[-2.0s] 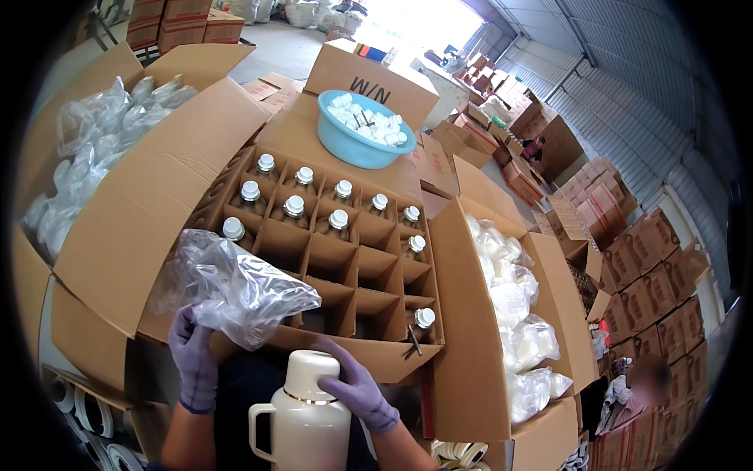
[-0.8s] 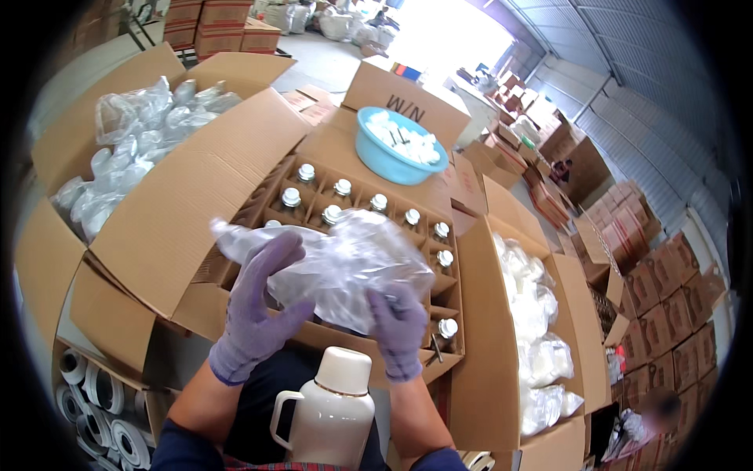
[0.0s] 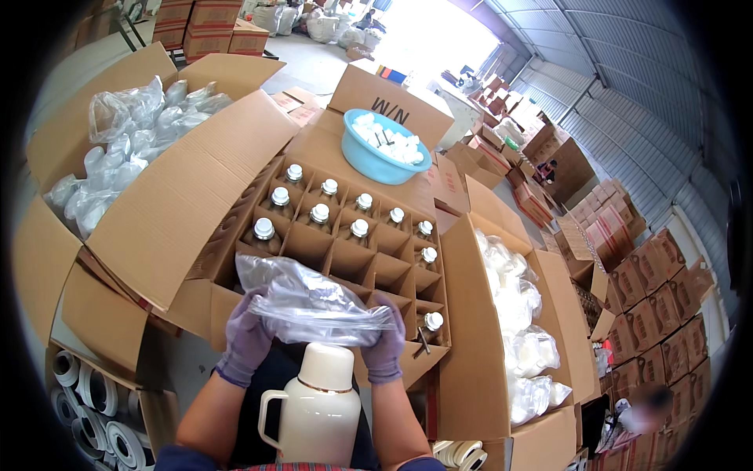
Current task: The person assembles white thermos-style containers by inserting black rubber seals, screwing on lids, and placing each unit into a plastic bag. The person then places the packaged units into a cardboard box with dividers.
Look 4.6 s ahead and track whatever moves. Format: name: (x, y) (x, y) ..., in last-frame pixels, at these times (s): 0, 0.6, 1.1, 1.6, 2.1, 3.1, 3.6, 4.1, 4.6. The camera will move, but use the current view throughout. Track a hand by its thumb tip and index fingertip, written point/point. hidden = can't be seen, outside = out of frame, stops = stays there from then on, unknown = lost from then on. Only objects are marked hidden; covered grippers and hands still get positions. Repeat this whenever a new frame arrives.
cream thermos with handle: (320, 412) (320, 412) (318, 409) (317, 406) (373, 428) hidden hidden hidden hidden
clear plastic bag: (312, 304) (304, 347) (316, 398) (317, 395) (379, 420) hidden hidden hidden hidden
left hand: (256, 307)/(268, 292) (267, 402)/(267, 381) (268, 464)/(271, 450) (287, 414)/(270, 386) (329, 470)/(336, 425) (308, 441)/(311, 434) (311, 443)/(310, 435) (307, 435)/(309, 428) (263, 270)/(282, 265)
right hand: (377, 316)/(372, 296) (345, 403)/(350, 386) (348, 465)/(341, 455) (342, 381)/(326, 349) (387, 426)/(358, 414) (393, 462)/(395, 459) (383, 459)/(385, 456) (385, 460)/(386, 457) (319, 417)/(317, 414)

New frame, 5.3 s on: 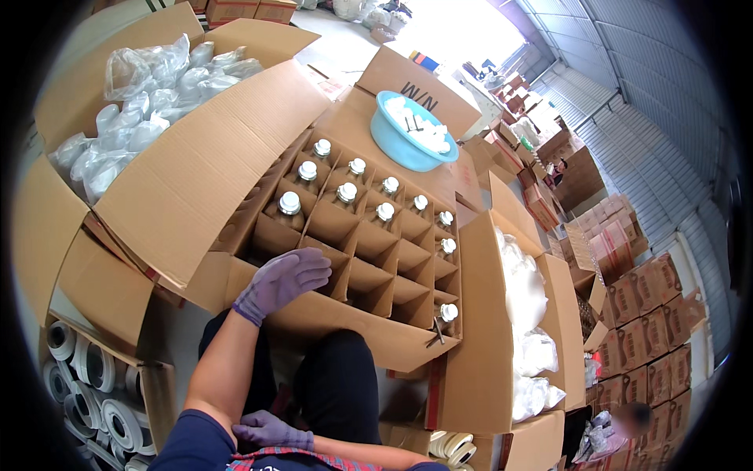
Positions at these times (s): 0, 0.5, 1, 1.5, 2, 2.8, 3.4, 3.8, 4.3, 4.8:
large cardboard box of bagged grey shells: (171, 147) (171, 147) (171, 147) (171, 147) (173, 147) (163, 150) (140, 214) (134, 198) (149, 190) (149, 190)
crumpled clear plastic bag: hidden hidden hidden hidden hidden (85, 164) (85, 164) (83, 268) (76, 208) (54, 186)
left hand: (292, 255)/(320, 252) (292, 257)/(319, 253) (291, 257)/(319, 254) (274, 250)/(300, 247) (175, 195)/(154, 153) (129, 205)/(110, 178) (147, 330)/(112, 320) (134, 316)/(102, 308) (44, 158)/(50, 147) (90, 214)/(93, 189)
right hand: (230, 425)/(241, 439) (224, 417)/(241, 439) (230, 425)/(237, 438) (211, 417)/(216, 426) (327, 426)/(316, 420) (315, 437)/(311, 429) (317, 432)/(313, 423) (310, 423)/(306, 415) stops

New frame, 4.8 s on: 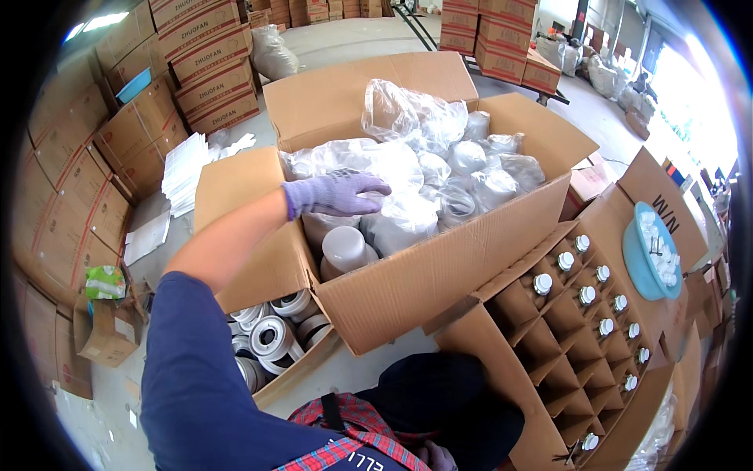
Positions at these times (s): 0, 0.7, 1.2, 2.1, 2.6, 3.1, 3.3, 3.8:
crumpled clear plastic bag: (349, 162) (465, 133) (475, 145) stops
grey thermos shell with orange sticker: (347, 254) (347, 254) (344, 245) (337, 227) (513, 392) (470, 446) (460, 439) (455, 445)
left hand: (379, 203)/(386, 185) (437, 183)/(450, 168) (340, 247)/(352, 224) (313, 219)/(333, 169) (410, 372)/(492, 313) (427, 458)/(462, 423) (421, 447)/(448, 419) (440, 397)/(458, 377)
right hand: (424, 448)/(429, 441) (416, 454)/(423, 446) (403, 446)/(412, 436) (409, 449)/(417, 437) (485, 443)/(523, 407) outside (483, 469)/(480, 467) (474, 405)/(493, 397)

